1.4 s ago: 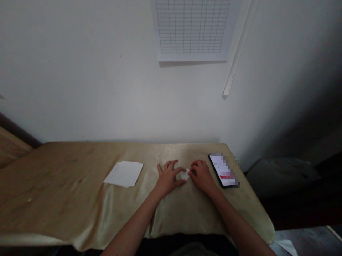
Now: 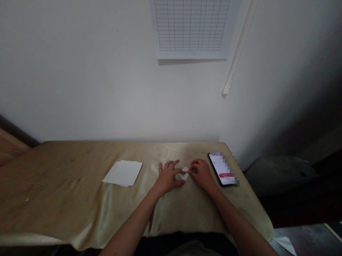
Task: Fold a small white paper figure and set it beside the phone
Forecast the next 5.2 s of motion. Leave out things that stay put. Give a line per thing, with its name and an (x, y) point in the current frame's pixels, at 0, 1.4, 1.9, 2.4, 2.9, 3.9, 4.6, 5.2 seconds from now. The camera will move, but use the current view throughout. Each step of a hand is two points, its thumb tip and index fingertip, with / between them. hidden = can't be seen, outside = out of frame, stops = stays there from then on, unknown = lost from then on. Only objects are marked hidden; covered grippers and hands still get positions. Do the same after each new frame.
left hand: (183, 184)/(184, 174) (183, 179)/(184, 172) (181, 177)/(184, 171) (181, 177)/(182, 171) (181, 177)/(183, 171) (182, 180)/(181, 171) (179, 177)/(181, 172) (179, 177)/(181, 173)
right hand: (189, 171)/(190, 171) (189, 174)/(189, 169) (187, 182)/(189, 169) (189, 178)/(189, 170) (190, 170)/(189, 169) (188, 175)/(185, 172) stops

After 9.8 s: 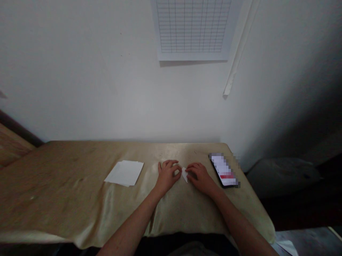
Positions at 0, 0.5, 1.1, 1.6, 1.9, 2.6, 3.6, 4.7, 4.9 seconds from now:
left hand: (180, 173)/(182, 172) (181, 175)/(182, 172) (186, 183)/(182, 172) (180, 172)/(181, 172) (181, 173)/(181, 172) (186, 184)/(182, 172) (183, 178)/(181, 172) (182, 174)/(183, 167) (182, 174)/(184, 168)

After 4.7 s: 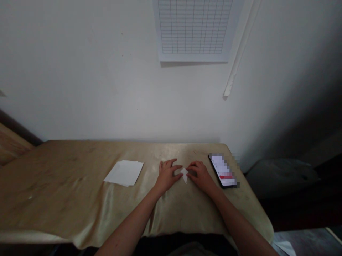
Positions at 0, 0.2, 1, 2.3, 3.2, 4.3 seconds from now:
left hand: (181, 175)/(183, 167) (182, 175)/(184, 168) (181, 175)/(184, 168) (181, 176)/(182, 173) (182, 175)/(184, 173) (182, 176)/(180, 175)

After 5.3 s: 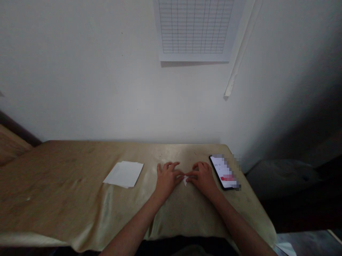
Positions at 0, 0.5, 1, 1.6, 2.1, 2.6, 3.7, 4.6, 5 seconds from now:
right hand: (188, 179)/(187, 175) (187, 178)/(189, 176) (188, 179)/(190, 174) (188, 179)/(187, 176) (188, 179)/(189, 177) (189, 176)/(190, 176) (189, 172)/(190, 173) (189, 177)/(186, 172) (189, 177)/(185, 172)

